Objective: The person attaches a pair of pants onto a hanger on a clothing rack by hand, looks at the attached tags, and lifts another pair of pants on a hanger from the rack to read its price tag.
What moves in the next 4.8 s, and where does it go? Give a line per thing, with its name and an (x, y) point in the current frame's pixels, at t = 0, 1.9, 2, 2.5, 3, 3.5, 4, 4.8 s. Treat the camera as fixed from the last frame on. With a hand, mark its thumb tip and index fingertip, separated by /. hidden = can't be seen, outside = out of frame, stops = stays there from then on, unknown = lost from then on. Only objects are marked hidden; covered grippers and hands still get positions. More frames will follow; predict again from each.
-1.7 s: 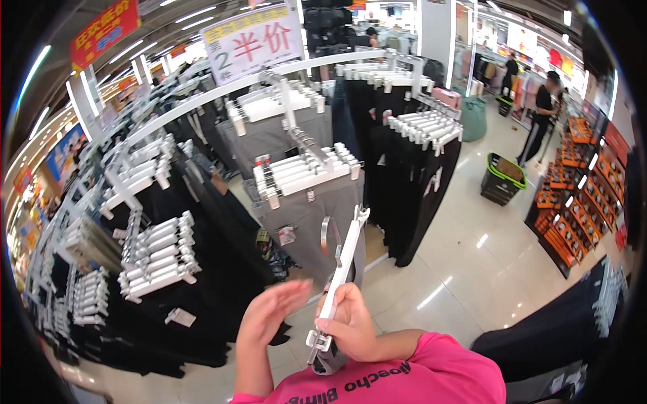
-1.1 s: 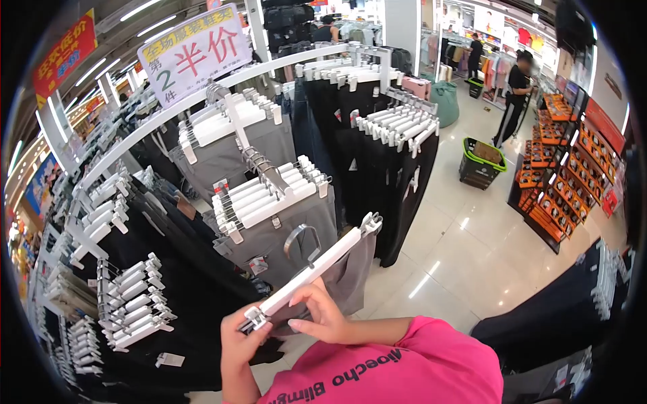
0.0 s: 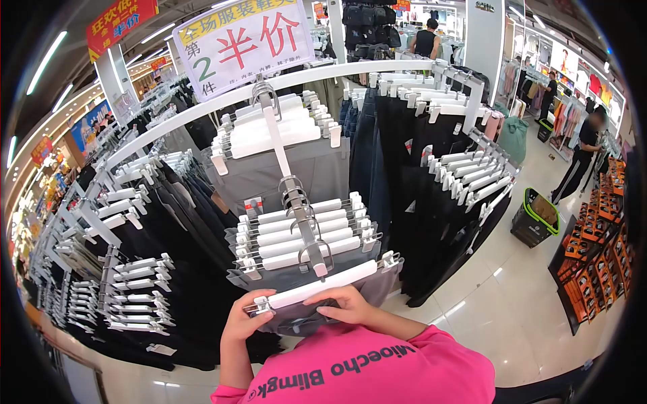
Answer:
gray pants on white clip hanger: (323, 297) (326, 327) stops

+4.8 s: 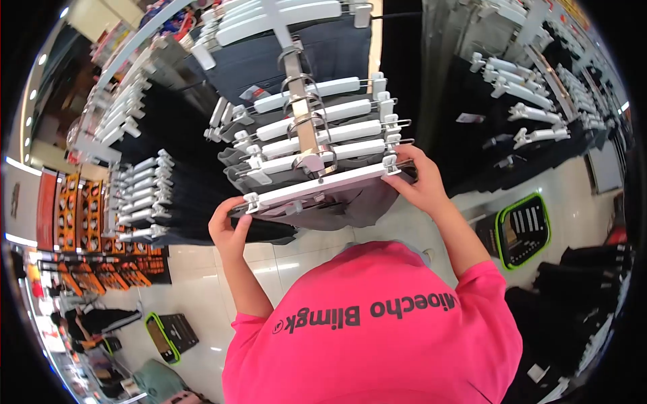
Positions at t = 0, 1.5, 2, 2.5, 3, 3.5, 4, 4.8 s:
gray pants with black tag on white hanger: (326, 204) (333, 212) (333, 214) (341, 244) (339, 238) (335, 225) (314, 220) (320, 213)
left hand: (249, 214)/(240, 200) (277, 231)/(268, 211) (316, 271)/(309, 252) (313, 306)/(312, 294) (324, 323)/(321, 309) (305, 315)/(303, 308) (312, 299)/(311, 281) (307, 264)/(305, 266)
right hand: (388, 178)/(395, 150) (388, 208)/(399, 186) (376, 270)/(378, 259) (398, 302)/(397, 300) (381, 310)/(381, 309) (379, 301)/(380, 300) (345, 260)/(359, 246) (358, 251)/(356, 247)

